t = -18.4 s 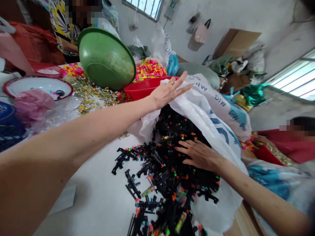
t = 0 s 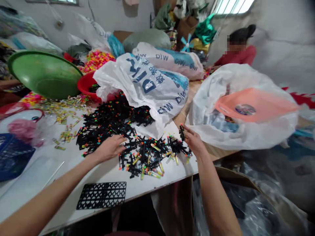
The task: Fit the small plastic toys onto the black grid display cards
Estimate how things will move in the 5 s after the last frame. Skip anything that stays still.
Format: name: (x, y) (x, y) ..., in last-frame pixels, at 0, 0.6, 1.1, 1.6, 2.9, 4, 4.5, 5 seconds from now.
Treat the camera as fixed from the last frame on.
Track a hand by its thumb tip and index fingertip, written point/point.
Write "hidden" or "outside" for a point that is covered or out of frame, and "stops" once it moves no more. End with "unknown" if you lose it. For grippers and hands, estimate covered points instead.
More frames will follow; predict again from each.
white woven sack with blue DIW lettering: (145, 85) (145, 85) (142, 86) (144, 78) (139, 85) stops
pile of black toy guns with yellow tubes: (155, 154) (162, 151) (162, 151) (156, 149) (163, 146) (172, 139) stops
left hand: (126, 146)/(128, 140) (157, 162)/(152, 145) (176, 134)/(179, 125) (140, 112)/(146, 105) (124, 151)/(124, 147) (115, 177)/(119, 168) (118, 181)/(124, 174) (66, 163)/(71, 159)
right hand: (183, 130)/(181, 126) (165, 158)/(165, 147) (175, 147)/(178, 142) (150, 107)/(150, 108) (130, 155)/(129, 149) (187, 160)/(184, 157) (174, 168)/(173, 168) unknown

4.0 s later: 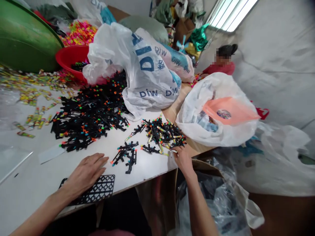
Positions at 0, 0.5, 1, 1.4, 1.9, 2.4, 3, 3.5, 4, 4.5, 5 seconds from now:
handful of small yellow tubes: hidden hidden (14, 121) (24, 116) (32, 129) (40, 130) (51, 147) (76, 119) (80, 139) (86, 168) (92, 176)
handful of black toy guns: hidden hidden hidden hidden hidden hidden (97, 111) (97, 124) (121, 150) (124, 159) (126, 160)
left hand: (103, 168)/(108, 159) (107, 172)/(114, 165) (37, 152)/(45, 147) (41, 115)/(37, 109) (38, 125)/(46, 123) (55, 122)/(57, 123) (57, 138)/(68, 139) (81, 117)/(80, 115) unknown
right hand: (175, 153)/(172, 150) (163, 160)/(162, 160) unknown

